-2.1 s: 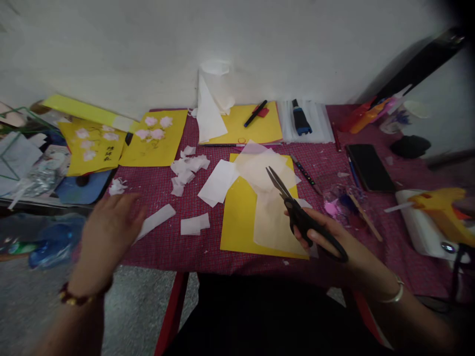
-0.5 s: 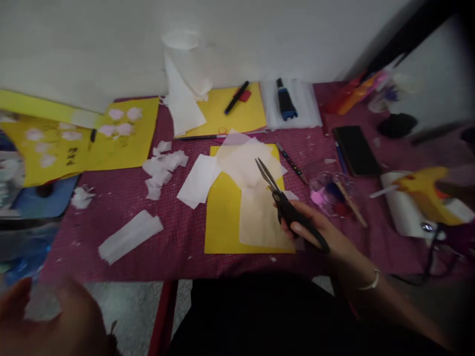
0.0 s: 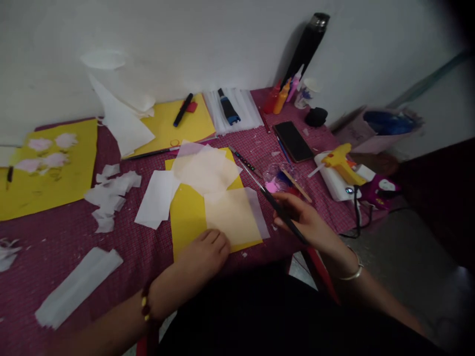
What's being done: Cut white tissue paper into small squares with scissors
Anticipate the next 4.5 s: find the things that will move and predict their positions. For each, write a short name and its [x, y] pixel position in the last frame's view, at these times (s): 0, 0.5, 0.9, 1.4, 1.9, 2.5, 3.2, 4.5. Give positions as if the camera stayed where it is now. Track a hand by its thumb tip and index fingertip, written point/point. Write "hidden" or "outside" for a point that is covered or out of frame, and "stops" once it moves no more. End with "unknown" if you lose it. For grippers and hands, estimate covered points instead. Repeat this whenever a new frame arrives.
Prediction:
black-handled scissors: [272, 200] [232, 188] [218, 180] stops
white tissue sheet: [232, 217] [216, 222] [194, 230] [190, 229] [193, 240] [209, 245] [216, 234] [216, 234]
left hand: [221, 251]/[227, 247] [188, 237]/[197, 239] [185, 265]/[192, 253] [166, 268]/[183, 250] [179, 267]/[180, 273] [179, 291]/[192, 292] [191, 246]/[190, 228] [192, 235]/[186, 222]
right hand: [272, 219]/[269, 199] [247, 204]/[238, 185] [228, 191]/[223, 176] [214, 262]/[193, 249] [187, 308]/[181, 258] [240, 252]/[227, 258] [247, 238]/[238, 233] [244, 245]/[237, 244]

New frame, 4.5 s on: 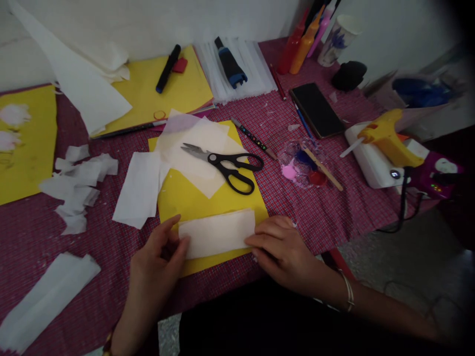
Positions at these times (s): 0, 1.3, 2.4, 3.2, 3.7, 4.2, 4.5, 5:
black-handled scissors: [219, 160] [219, 160] [219, 160] [219, 160] [219, 160] [225, 175] stops
white tissue sheet: [217, 234] [222, 228] [224, 230] [229, 232] [194, 218] [172, 247] [172, 253] [195, 251]
left hand: [187, 236]/[178, 218] [193, 239]/[217, 223] [204, 243]/[215, 224] [208, 234]/[211, 233] [168, 210]/[167, 187] [164, 250]/[174, 228] [153, 256]/[160, 239] [204, 288]/[220, 285]
right hand: [255, 248]/[246, 247] [233, 277]/[219, 252] [250, 296]/[231, 253] [270, 267]/[250, 250] [235, 179]/[231, 164] [245, 186]/[238, 169] [242, 191]/[234, 174] [259, 250]/[237, 222]

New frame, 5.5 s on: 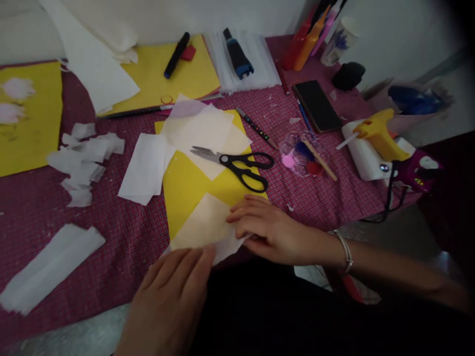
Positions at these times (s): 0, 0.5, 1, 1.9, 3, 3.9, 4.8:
black-handled scissors: [229, 161] [229, 161] [229, 161] [229, 161] [229, 161] [230, 164] [210, 190]
white tissue sheet: [208, 229] [193, 247] [195, 244] [205, 233] [201, 238] [89, 173] [100, 168]
left hand: [196, 280]/[216, 254] [171, 278]/[163, 251] [169, 264]/[162, 244] [188, 240]/[188, 237] [189, 234]/[193, 209] [91, 174]/[80, 158] [95, 162]/[87, 133]
right hand: [244, 237]/[239, 242] [220, 222]/[203, 202] [221, 213]/[205, 198] [218, 213]/[202, 197] [213, 211]/[210, 208] [252, 178]/[241, 158] [248, 214]/[207, 194]

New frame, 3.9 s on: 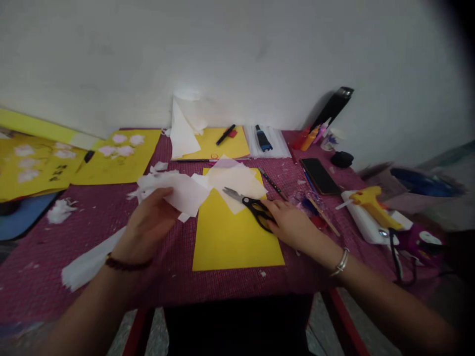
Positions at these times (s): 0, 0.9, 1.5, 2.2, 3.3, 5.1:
black-handled scissors: [250, 204] [241, 214] [239, 218] [237, 221] [244, 224] [234, 221]
white tissue sheet: [177, 190] [175, 188] [189, 194] [195, 195] [214, 211] [210, 212]
left hand: [177, 191]/[177, 181] [175, 184]/[177, 169] [191, 200]/[198, 185] [193, 195]/[193, 184] [214, 213]/[218, 196] [235, 228]/[239, 205]
right hand: [266, 218]/[260, 201] [265, 231]/[237, 218] [267, 228]/[242, 231] [265, 225]/[231, 233] [263, 224]/[243, 249] [258, 222]/[246, 259]

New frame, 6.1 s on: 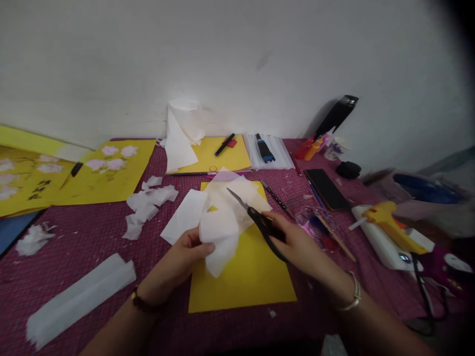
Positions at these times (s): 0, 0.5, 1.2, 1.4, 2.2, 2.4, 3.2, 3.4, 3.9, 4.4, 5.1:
white tissue sheet: [219, 235] [233, 258] [226, 257] [228, 257] [249, 248] [241, 244] [233, 235] [233, 230] [231, 231] [236, 239] [230, 236]
left hand: [218, 249]/[224, 238] [232, 261]/[231, 266] [226, 238]/[222, 251] [225, 238]/[222, 250] [239, 256]/[241, 230] [232, 261]/[231, 265] [207, 245]/[217, 253] [217, 238]/[212, 247] [210, 231]/[201, 237] [208, 238]/[205, 239] [214, 238]/[209, 224]
right hand: [264, 238]/[257, 218] [246, 251]/[238, 223] [249, 231]/[247, 232] [252, 227]/[247, 230] [261, 244]/[253, 251] [263, 230]/[251, 227] [254, 230]/[250, 229] [254, 229]/[250, 229] [256, 228]/[255, 235] [267, 229]/[263, 230] [258, 234]/[266, 236]

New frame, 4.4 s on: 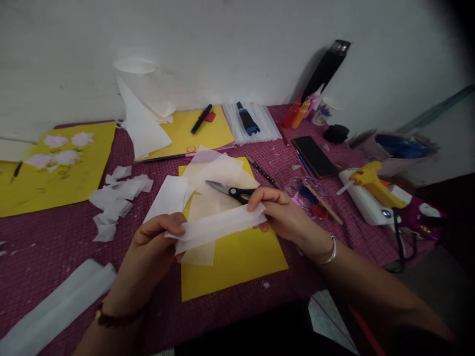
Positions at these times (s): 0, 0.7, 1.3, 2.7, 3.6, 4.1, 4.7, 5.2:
white tissue sheet: [219, 226] [212, 223] [206, 227] [165, 211] [165, 210] [174, 217] [149, 211] [157, 212]
black and blue utility knife: [247, 120] [247, 120] [247, 120] [247, 120] [247, 120] [247, 120] [250, 112] [244, 229]
left hand: [185, 231]/[181, 233] [196, 228]/[188, 213] [187, 222]/[178, 220] [169, 210]/[159, 205] [166, 212]/[157, 211] [176, 215]/[169, 216] [154, 206]/[148, 206] [154, 210]/[154, 204]
right hand: [254, 209]/[250, 211] [244, 216]/[253, 217] [232, 229]/[236, 222] [259, 206]/[245, 191] [254, 197]/[242, 188] [263, 131]/[261, 123] [252, 135]/[253, 127] [255, 242]/[232, 221]

